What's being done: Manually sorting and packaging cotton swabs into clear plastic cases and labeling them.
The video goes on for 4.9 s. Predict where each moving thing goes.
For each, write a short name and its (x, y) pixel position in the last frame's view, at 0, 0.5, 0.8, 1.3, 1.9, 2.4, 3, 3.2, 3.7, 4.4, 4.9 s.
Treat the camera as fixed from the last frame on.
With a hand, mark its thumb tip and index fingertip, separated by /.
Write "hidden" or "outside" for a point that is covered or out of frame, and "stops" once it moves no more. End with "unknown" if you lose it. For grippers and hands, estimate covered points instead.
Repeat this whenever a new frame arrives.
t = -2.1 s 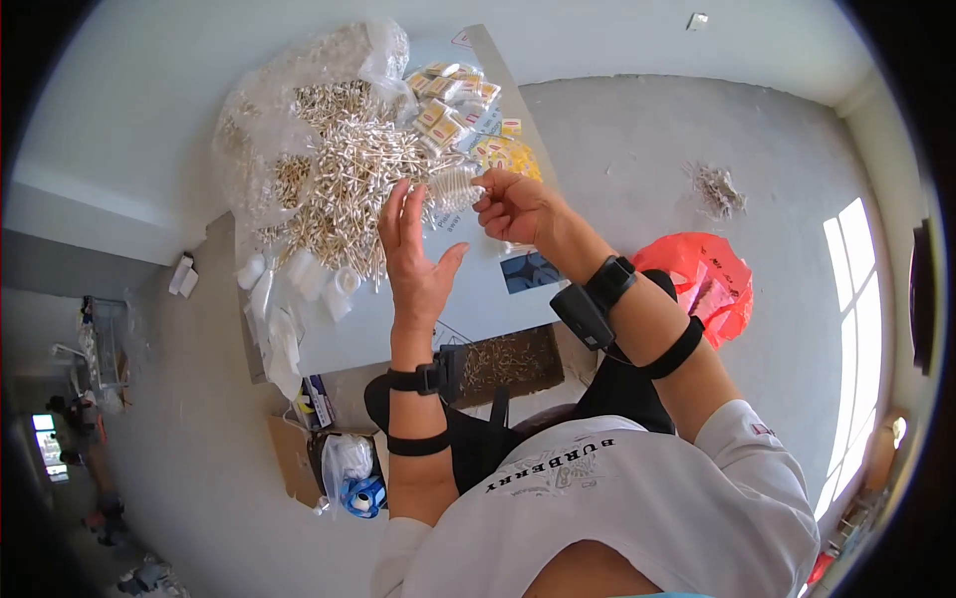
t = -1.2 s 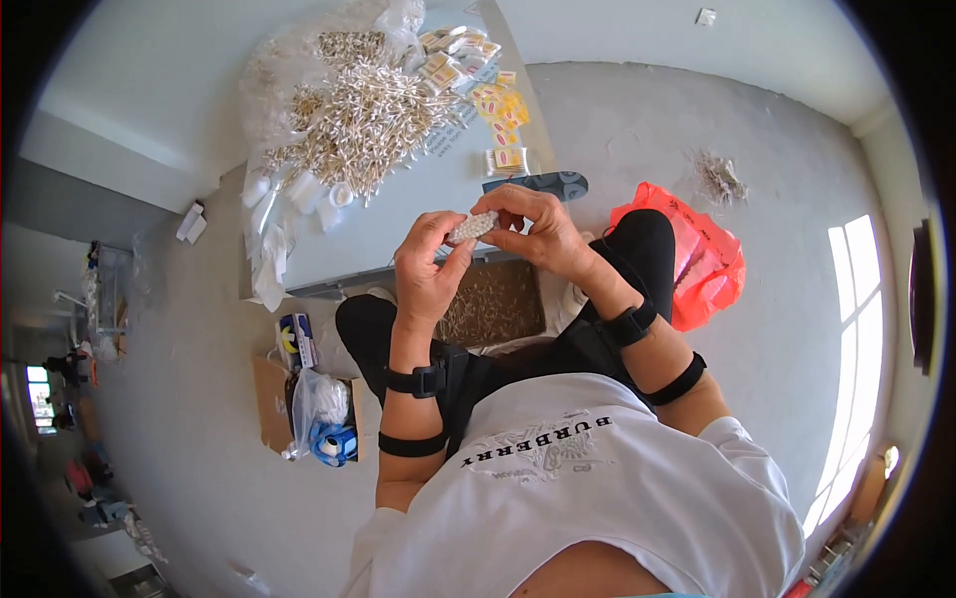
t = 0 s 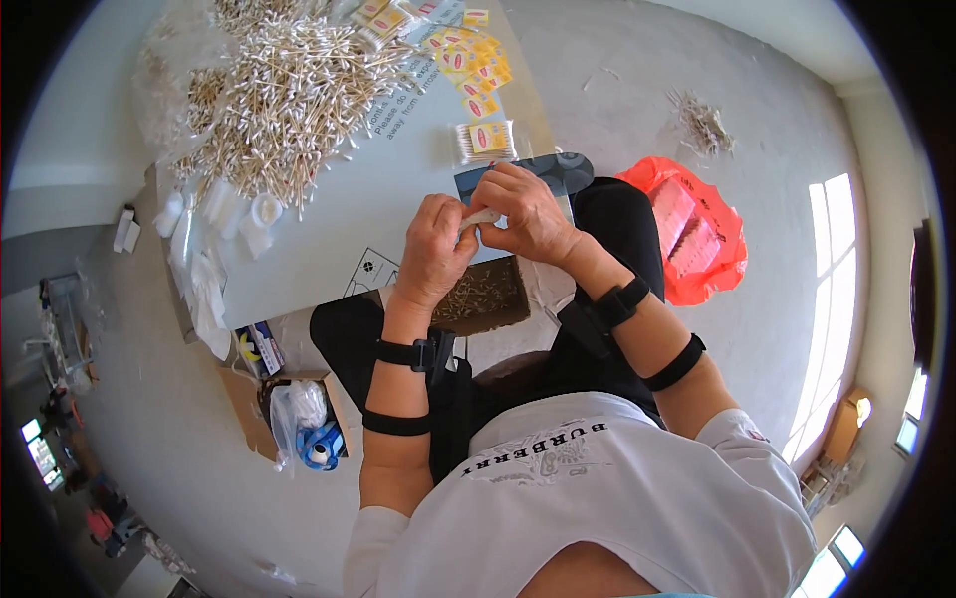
clear pack of cotton swabs with yellow label: (478, 220) (478, 217) (484, 223) (485, 220) (478, 221) (479, 224) (481, 224) (482, 228) (483, 227) (485, 237) (502, 258)
left hand: (466, 226)/(463, 216) (470, 224)/(466, 213) (479, 231)/(474, 215) (485, 231)/(477, 211) (473, 235)/(464, 213) (474, 235)/(465, 215) (476, 236)/(472, 221) (471, 236)/(473, 224) (477, 236)/(476, 224) (473, 243)/(473, 221) (477, 282)/(504, 265)
right hand: (487, 225)/(480, 208) (485, 223)/(485, 207) (492, 232)/(490, 212) (498, 232)/(494, 205) (493, 234)/(487, 209) (494, 234)/(489, 214) (492, 235)/(485, 215) (491, 233)/(486, 219) (489, 228)/(486, 217) (493, 248)/(485, 227) (513, 223)/(491, 223)

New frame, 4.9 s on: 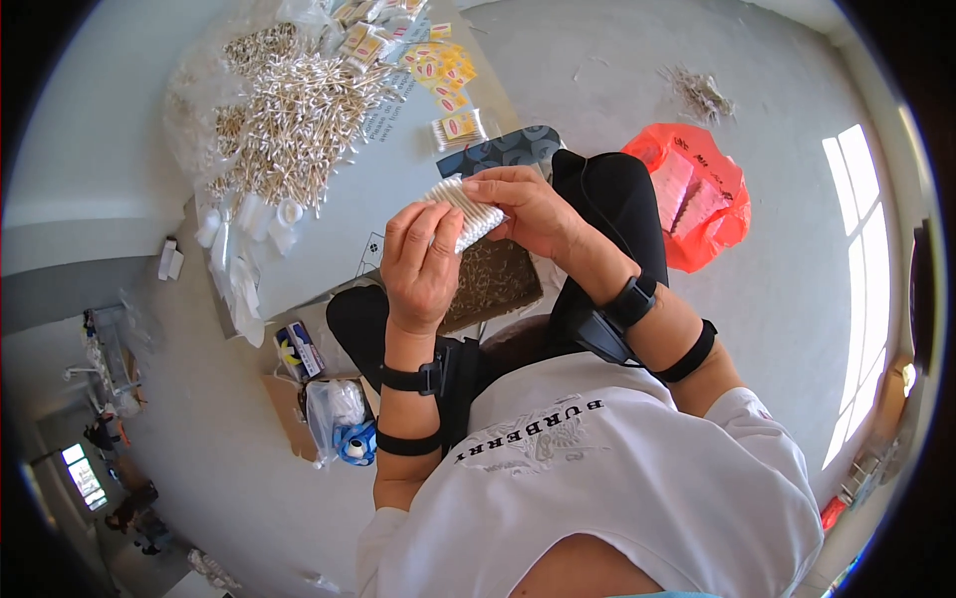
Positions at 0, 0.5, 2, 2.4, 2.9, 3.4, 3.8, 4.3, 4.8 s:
clear pack of cotton swabs with yellow label: (465, 212) (466, 216) (462, 232) (469, 242) (471, 239) (450, 236) (460, 227) (468, 225) (428, 181)
left hand: (446, 235)/(456, 211) (452, 253)/(447, 224) (473, 252)/(456, 227) (472, 252)/(455, 235) (466, 245)/(450, 224) (465, 244)/(441, 220) (468, 235)/(451, 219) (464, 236)/(456, 220) (415, 196)/(408, 183)
right hand: (470, 182)/(458, 189) (472, 197)/(471, 195) (465, 261)/(451, 228) (466, 272)/(459, 237) (465, 269)/(456, 231) (471, 242)/(476, 230) (478, 227)/(484, 219) (480, 235)/(468, 215) (482, 200)/(476, 174)

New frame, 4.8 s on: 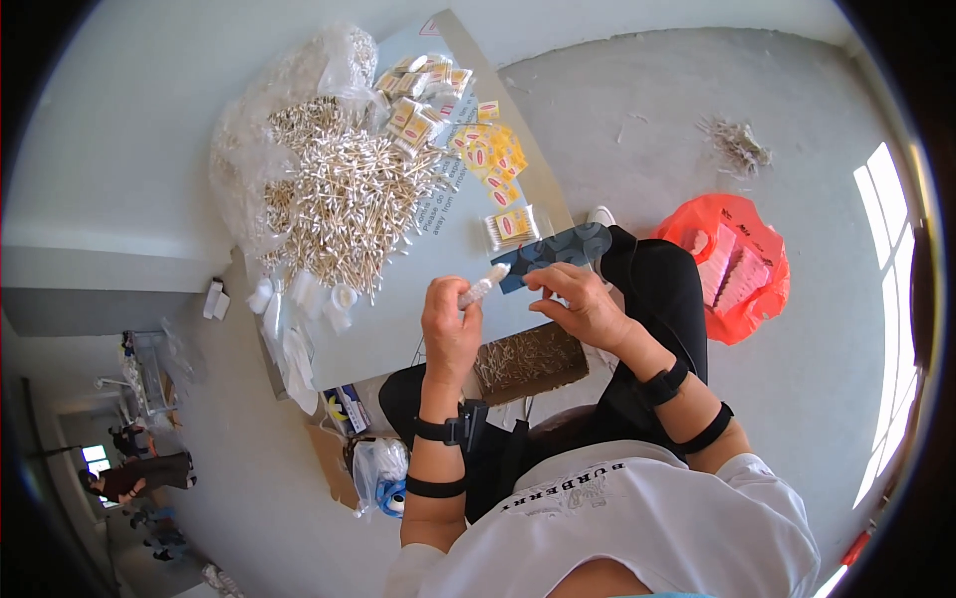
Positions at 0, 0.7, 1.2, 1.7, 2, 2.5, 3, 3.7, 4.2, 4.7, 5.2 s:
clear pack of cotton swabs with yellow label: (484, 286) (415, 88) hidden hidden hidden hidden hidden hidden hidden hidden hidden
clear pack of cotton swabs with yellow label: hidden hidden (413, 112) (488, 292) (495, 294) (504, 298) stops
left hand: (472, 299)/(465, 289) (425, 102)/(408, 89) (402, 117)/(399, 115) (483, 302)/(471, 288) (495, 307)/(482, 288) (497, 305)/(490, 295) (498, 307)/(494, 293) (505, 305)/(498, 293) stops
right hand: (536, 308)/(531, 284) (699, 185)/(695, 178) (604, 174)/(600, 157) (503, 301)/(490, 280) (506, 300)/(495, 281) (516, 304)/(505, 290) (522, 303)/(511, 288) (519, 304)/(510, 287) (518, 303)/(517, 297) stops

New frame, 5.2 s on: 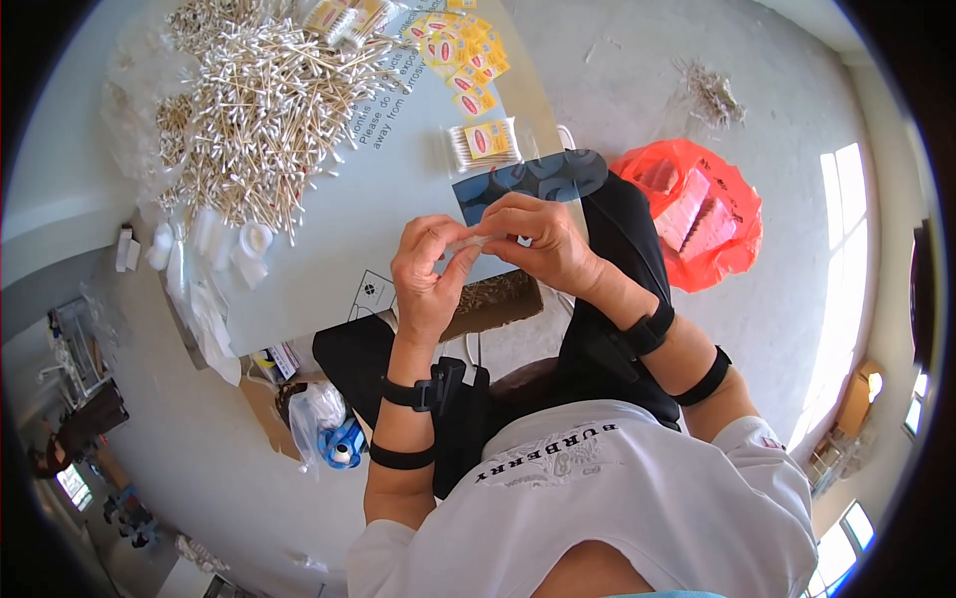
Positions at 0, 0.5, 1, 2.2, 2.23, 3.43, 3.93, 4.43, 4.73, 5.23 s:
clear pack of cotton swabs with yellow label: (471, 244) (473, 243) (468, 237) (474, 222) (468, 211) hidden hidden hidden hidden hidden
clear pack of cotton swabs with yellow label: hidden hidden hidden hidden hidden outside (460, 240) (465, 254) stops
left hand: (476, 246)/(468, 236) (477, 251)/(465, 248) (454, 245)/(453, 231) (466, 232)/(457, 217) (454, 218)/(446, 204) outside (462, 251)/(449, 223) (467, 264)/(455, 241) (459, 262)/(453, 242) (458, 257)/(448, 246)
right hand: (490, 247)/(485, 235) (488, 246)/(493, 242) (492, 232)/(485, 223) (481, 216)/(477, 209) (484, 207)/(481, 200) (547, 114)/(545, 92) (480, 249)/(470, 227) (482, 266)/(471, 240) (482, 257)/(469, 238) (481, 254)/(474, 240)

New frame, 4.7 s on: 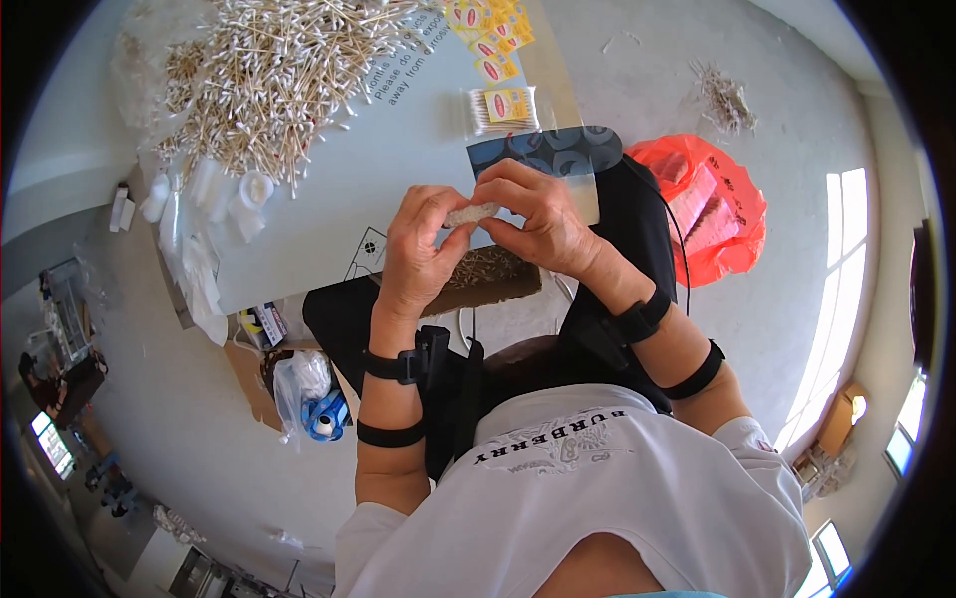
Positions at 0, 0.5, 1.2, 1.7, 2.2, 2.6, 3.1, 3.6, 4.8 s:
clear pack of cotton swabs with yellow label: (471, 215) (472, 214) (478, 214) (486, 209) (498, 212) (502, 226) (505, 226) (501, 226) (491, 219)
left hand: (467, 226)/(464, 204) (466, 221)/(458, 207) (463, 226)/(464, 210) (471, 242)/(481, 223) (530, 238)/(488, 187) (526, 239)/(504, 217) (529, 242)/(514, 217) (500, 248)/(492, 213) (491, 223)/(486, 215)
right hand: (492, 222)/(481, 201) (491, 219)/(486, 203) (500, 221)/(491, 203) (502, 209)/(499, 206) (498, 236)/(491, 211) (503, 248)/(498, 218) (502, 244)/(496, 214) (522, 243)/(516, 205) (503, 224)/(506, 214)

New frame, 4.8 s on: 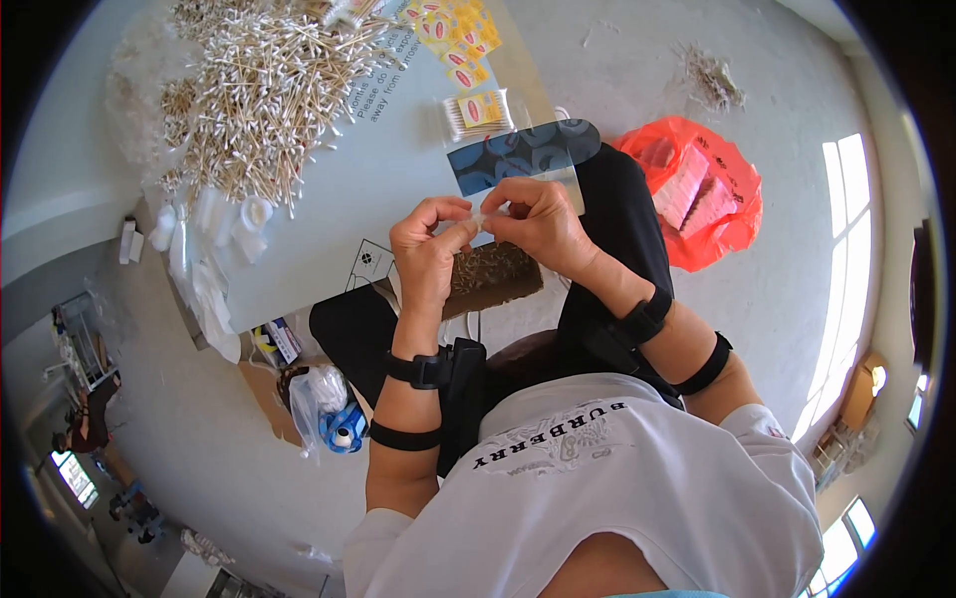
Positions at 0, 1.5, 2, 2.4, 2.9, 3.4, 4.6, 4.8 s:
clear pack of cotton swabs with yellow label: (476, 221) (476, 226) (383, 85) (386, 40) stops
clear pack of cotton swabs with yellow label: hidden outside outside outside outside (439, 187) (448, 209) (448, 208)
left hand: (475, 225)/(470, 217) (473, 229)/(472, 210) (380, 75)/(359, 59) outside outside (440, 195)/(429, 176) (435, 222)/(429, 210) (438, 220)/(432, 207)
right hand: (487, 225)/(489, 215) (495, 229)/(490, 211) (506, 166)/(505, 149) (522, 123)/(520, 115) (524, 114)/(522, 104) (463, 196)/(451, 160) (467, 214)/(455, 194) (467, 215)/(454, 195)

